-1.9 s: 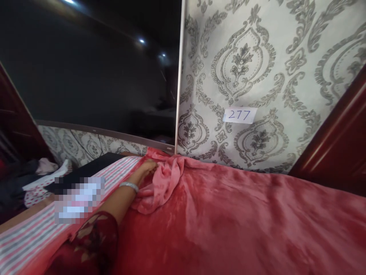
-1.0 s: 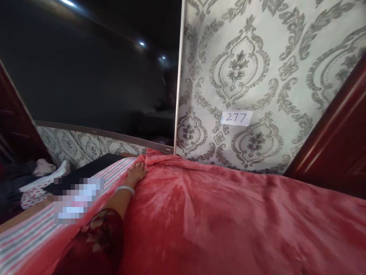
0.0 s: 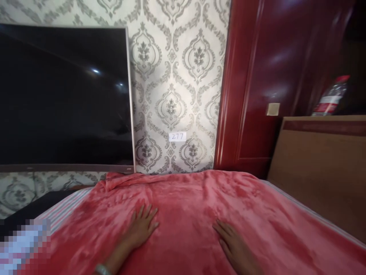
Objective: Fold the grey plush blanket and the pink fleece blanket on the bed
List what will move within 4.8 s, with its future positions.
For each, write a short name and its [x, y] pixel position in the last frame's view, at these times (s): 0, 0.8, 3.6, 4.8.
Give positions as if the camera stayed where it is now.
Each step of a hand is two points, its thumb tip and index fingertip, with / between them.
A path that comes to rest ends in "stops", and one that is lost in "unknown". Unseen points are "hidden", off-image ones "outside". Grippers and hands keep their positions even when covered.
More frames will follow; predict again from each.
pink fleece blanket: [183, 233] [183, 233] hidden [193, 217]
left hand: [158, 222]/[157, 209] [156, 219]/[155, 207] [200, 215]/[198, 203] [203, 209]/[201, 199]
right hand: [219, 238]/[213, 226] [254, 246]/[249, 230] unknown

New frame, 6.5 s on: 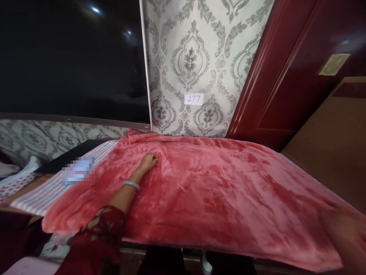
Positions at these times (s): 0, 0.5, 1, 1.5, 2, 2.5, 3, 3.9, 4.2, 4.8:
pink fleece blanket: [192, 187] [186, 186] [184, 185] [183, 182] stops
left hand: [157, 159]/[157, 160] [157, 161]/[155, 162] [154, 153]/[155, 155] [153, 149]/[154, 151] [157, 153]/[158, 155] [132, 159]/[135, 158] [128, 153]/[131, 154] [125, 145]/[123, 149] [126, 146]/[124, 149] [124, 147]/[123, 153]

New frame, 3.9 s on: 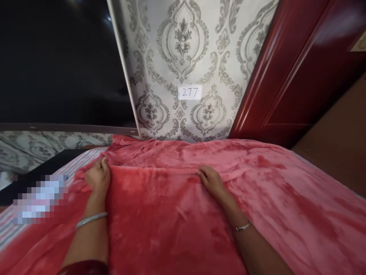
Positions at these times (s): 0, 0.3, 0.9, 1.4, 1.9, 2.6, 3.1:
pink fleece blanket: [183, 202] [183, 202] [182, 201] [181, 201] [186, 194] [196, 191] [199, 193]
left hand: [105, 160]/[104, 163] [106, 160]/[105, 163] [103, 161]/[104, 168] [118, 167]/[112, 170] [164, 169]/[165, 160] [188, 179]/[188, 181] [189, 180]/[188, 180]
right hand: [198, 172]/[197, 175] [198, 172]/[198, 176] [198, 172]/[198, 176] [198, 176]/[198, 180] [195, 173]/[194, 174] [223, 162]/[217, 158] [274, 168]/[263, 163]

